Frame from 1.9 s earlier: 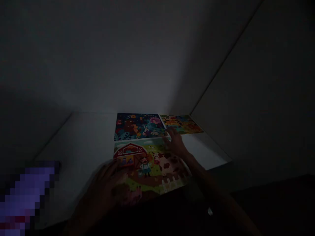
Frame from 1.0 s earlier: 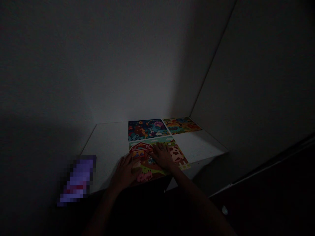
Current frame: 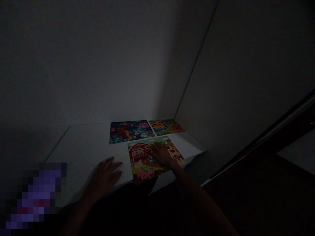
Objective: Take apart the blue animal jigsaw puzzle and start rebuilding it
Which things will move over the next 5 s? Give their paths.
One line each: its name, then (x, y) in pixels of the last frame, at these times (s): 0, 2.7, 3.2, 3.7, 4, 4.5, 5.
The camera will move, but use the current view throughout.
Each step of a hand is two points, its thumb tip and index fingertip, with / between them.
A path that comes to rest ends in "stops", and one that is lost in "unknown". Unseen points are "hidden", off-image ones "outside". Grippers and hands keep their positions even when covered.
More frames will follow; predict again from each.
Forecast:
farm jigsaw puzzle: (154, 156) (181, 145) stops
right hand: (150, 152)/(151, 145) (178, 143)/(177, 138) stops

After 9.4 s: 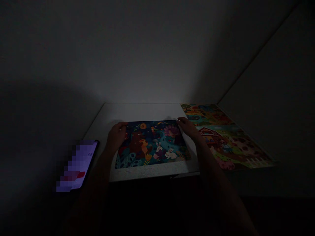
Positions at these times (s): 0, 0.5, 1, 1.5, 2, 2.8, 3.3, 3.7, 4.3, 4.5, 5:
left hand: (125, 127)/(128, 124) (133, 120)/(135, 121) (138, 121)/(137, 122) (138, 121)/(137, 122) (139, 122)/(139, 121) (172, 133)/(173, 129) (171, 132)/(172, 128) (170, 131)/(171, 127) stops
right hand: (177, 121)/(176, 119) (174, 116)/(173, 119) (172, 117)/(173, 119) (172, 119)/(172, 119) (171, 121)/(171, 119) (175, 121)/(171, 117) (174, 120)/(172, 117) (174, 119)/(170, 118) stops

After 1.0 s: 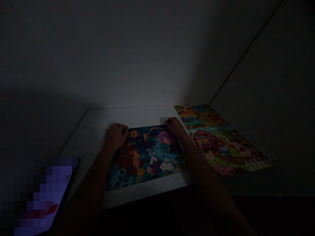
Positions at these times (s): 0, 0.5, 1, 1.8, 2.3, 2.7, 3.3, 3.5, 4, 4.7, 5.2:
left hand: (127, 129)/(127, 129) (128, 129)/(128, 129) (129, 130)/(129, 129) (166, 140)/(167, 135) (165, 139)/(166, 134) (165, 138)/(165, 133) stops

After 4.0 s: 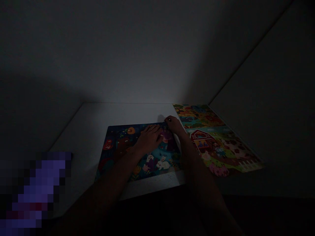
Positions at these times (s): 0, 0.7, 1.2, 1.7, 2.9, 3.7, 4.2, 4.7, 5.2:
dark blue corner puzzle piece: hidden hidden hidden (167, 122) (153, 119) stops
left hand: (162, 136)/(162, 130) (162, 136)/(162, 130) (162, 136)/(163, 130) (162, 136)/(162, 129) (161, 137)/(162, 132) (150, 130)/(148, 124) stops
right hand: (167, 119)/(164, 120) (167, 123)/(164, 121) (167, 122)/(164, 120) (167, 120)/(164, 119) (156, 118)/(155, 117) (159, 130)/(157, 123) (158, 128)/(157, 122) (158, 127)/(156, 122) (161, 129)/(158, 125)

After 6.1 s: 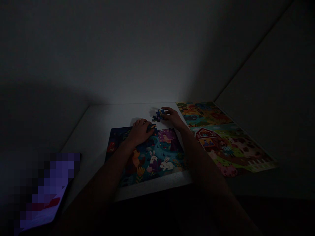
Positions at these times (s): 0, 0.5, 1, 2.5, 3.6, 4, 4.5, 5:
blue puzzle piece with yellow marking: (153, 126) (153, 126) (153, 126) (156, 119) (159, 112) (159, 114) (156, 117) (156, 118)
left hand: (153, 129)/(151, 125) (152, 129)/(150, 125) (153, 130)/(150, 124) (152, 127)/(154, 123) (147, 129)/(146, 125) (145, 130)/(146, 126) stops
right hand: (161, 115)/(161, 110) (158, 116)/(159, 114) (157, 116)/(158, 114) (157, 115)/(158, 119) (160, 114)/(160, 107) (160, 114)/(160, 111) (158, 116)/(159, 113) (158, 117)/(158, 114)

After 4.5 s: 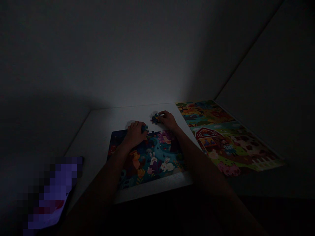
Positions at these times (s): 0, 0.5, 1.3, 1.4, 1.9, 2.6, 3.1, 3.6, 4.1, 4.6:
teal-blue puzzle piece: (145, 128) (144, 127) (144, 124) (144, 124) (154, 116) (158, 115) (155, 118) (155, 119) (154, 119) hidden
blue puzzle piece with orange marking: hidden hidden hidden hidden (135, 130) (135, 130) (134, 131) (135, 130) (135, 127) (142, 126)
left hand: (144, 131)/(145, 127) (143, 130)/(146, 126) (143, 126)/(146, 122) (143, 127)/(146, 120) (132, 130)/(138, 127) (136, 135)/(137, 130) (136, 136)/(137, 131) (136, 135)/(136, 128) (137, 132)/(137, 126) (141, 127)/(143, 118)
right hand: (158, 117)/(158, 115) (157, 118)/(158, 116) (148, 127)/(148, 124) (147, 129)/(147, 125) (155, 117)/(156, 113) (159, 116)/(159, 111) (158, 118)/(159, 115) (158, 119)/(157, 116) (157, 119)/(157, 117) (145, 122)/(147, 122)

